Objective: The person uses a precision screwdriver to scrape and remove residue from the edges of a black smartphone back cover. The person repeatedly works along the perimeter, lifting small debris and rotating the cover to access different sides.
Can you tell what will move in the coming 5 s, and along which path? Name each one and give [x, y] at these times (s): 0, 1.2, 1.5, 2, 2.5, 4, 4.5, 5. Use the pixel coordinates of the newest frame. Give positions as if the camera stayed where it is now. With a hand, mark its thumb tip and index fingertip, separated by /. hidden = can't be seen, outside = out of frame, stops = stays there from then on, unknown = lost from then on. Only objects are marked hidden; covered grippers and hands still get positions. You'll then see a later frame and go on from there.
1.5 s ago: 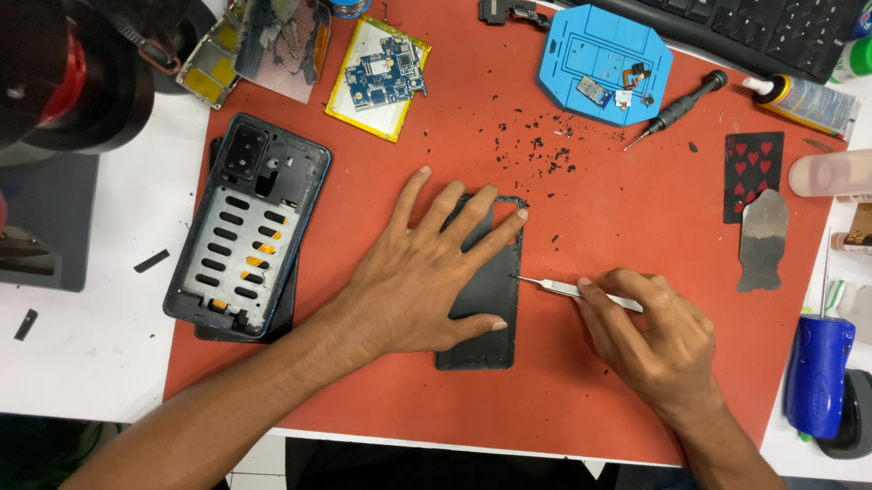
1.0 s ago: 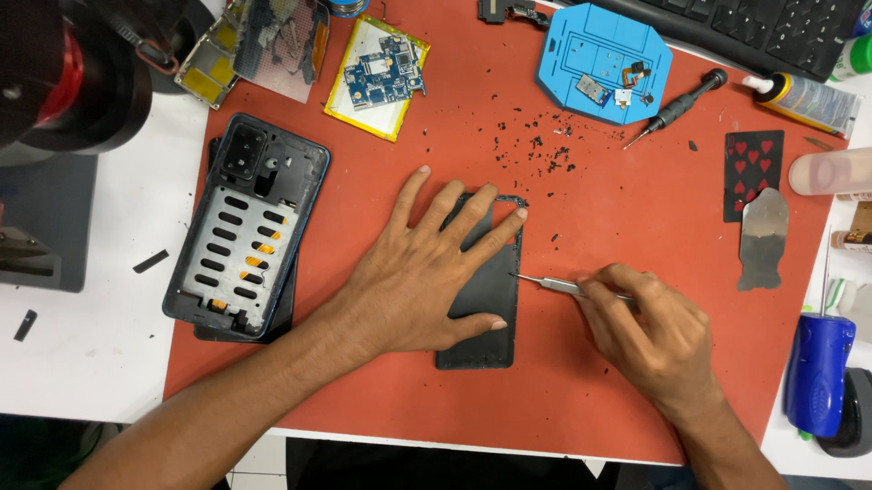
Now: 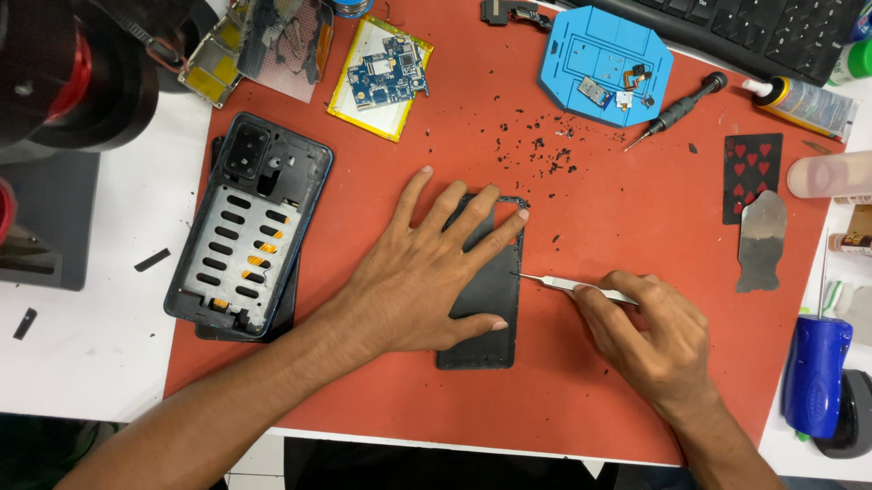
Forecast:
right hand: [581, 284]/[588, 293] [569, 285]/[588, 265] [577, 283]/[587, 275] [572, 282]/[590, 269] [569, 282]/[589, 260] [578, 280]/[590, 283] stops

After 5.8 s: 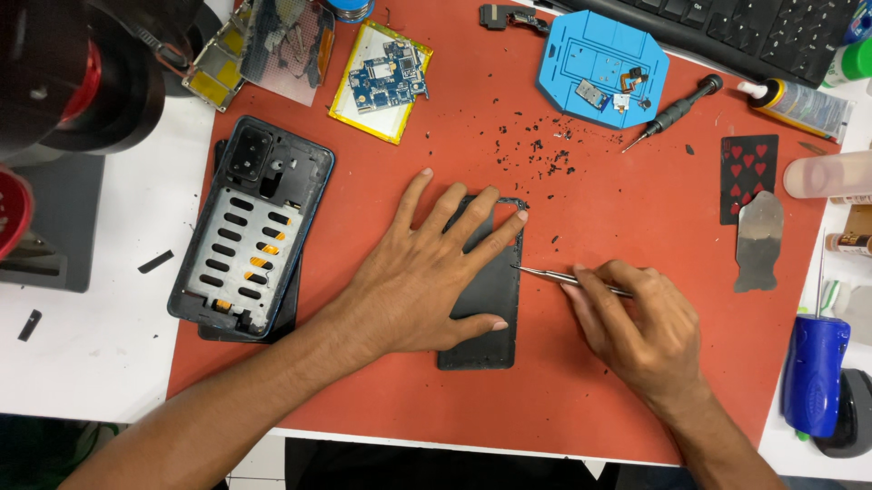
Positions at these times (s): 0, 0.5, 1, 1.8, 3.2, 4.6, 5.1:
black smartphone back cover: [480, 282] [480, 282] [481, 282] [481, 283] [490, 307] [498, 302] [502, 302]
silver metal tweezers: [579, 282] [581, 284] [580, 284] [579, 286] [596, 298] [601, 334] [608, 328]
left hand: [501, 325]/[520, 217] [500, 326]/[520, 217] [501, 325]/[520, 217] [501, 326]/[520, 218] [509, 353]/[543, 250] [544, 335]/[528, 336] [543, 320]/[527, 329]
right hand: [573, 280]/[582, 269] [573, 278]/[589, 275] [575, 279]/[590, 283] [571, 279]/[588, 288] [577, 295]/[567, 279] [560, 332]/[585, 354] [565, 323]/[553, 324]

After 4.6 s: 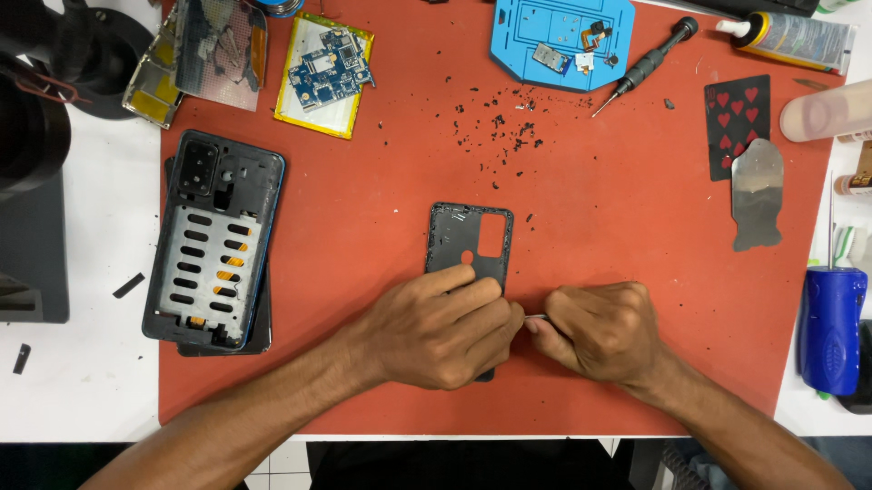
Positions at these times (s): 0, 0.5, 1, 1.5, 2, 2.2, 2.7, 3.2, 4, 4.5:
silver metal tweezers: [579, 313] [584, 306] [585, 314] [584, 307] [582, 297] [585, 296] [590, 297] [589, 310] [584, 301] [582, 295]
left hand: [510, 321]/[499, 323] [508, 307]/[497, 316] [518, 329]/[500, 330] [505, 311]/[515, 301] [505, 299]/[514, 298] [505, 296]/[523, 291] [509, 300]/[524, 295] [510, 320]/[503, 320] [504, 313]/[506, 306] [510, 303]/[524, 295]
right hand: [533, 316]/[567, 334] [538, 306]/[530, 307] [540, 320]/[551, 340] [540, 303]/[521, 296] [530, 297]/[520, 295] [530, 292]/[528, 296] [534, 298]/[524, 291] [536, 313]/[528, 310] [535, 301]/[524, 297] [534, 295]/[530, 294]

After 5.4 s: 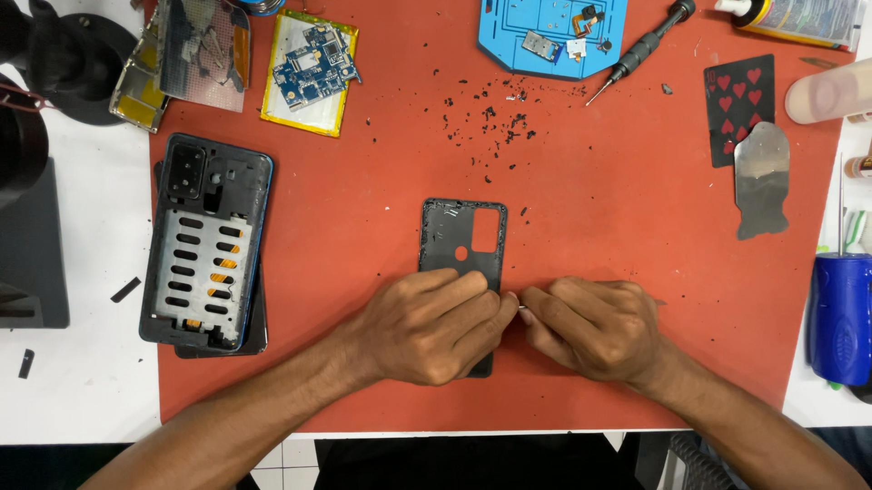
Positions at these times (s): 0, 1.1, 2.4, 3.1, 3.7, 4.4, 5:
black smartphone back cover: [459, 287] [459, 289] [458, 290] [456, 292] [456, 292] [454, 295] [495, 278]
silver metal tweezers: [586, 305] [581, 293] [588, 309] [586, 274] [595, 254] [586, 257] [571, 271]
left hand: [503, 312]/[513, 306] [489, 306]/[511, 300] [502, 322]/[480, 339] [479, 261]/[475, 266] [481, 143]/[471, 141] [407, 344]/[462, 258] [510, 320]/[474, 215]
right hand: [530, 309]/[525, 298] [529, 292]/[522, 289] [527, 317]/[530, 313] [519, 272]/[522, 257] [559, 248]/[549, 228] [557, 253]/[560, 231] [546, 268]/[550, 259]

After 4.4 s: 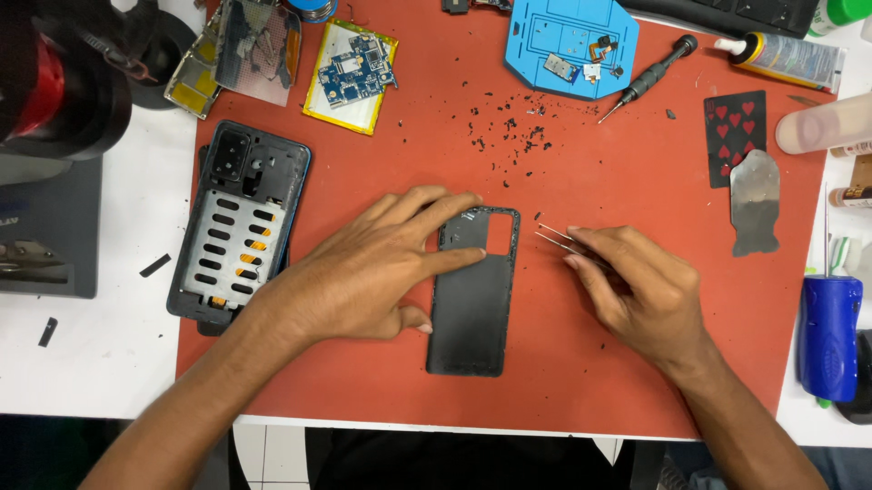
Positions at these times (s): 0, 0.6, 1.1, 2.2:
black smartphone back cover: [473, 290] [513, 275] stops
silver metal tweezers: [599, 259] [585, 270] [574, 265] [565, 260]
left hand: [424, 334]/[483, 254] [524, 316]/[497, 215] [529, 321]/[500, 217] [521, 326]/[506, 217]
right hand: [573, 254]/[576, 234] [562, 267]/[567, 259] [563, 253]/[568, 259] [554, 248]/[558, 264]

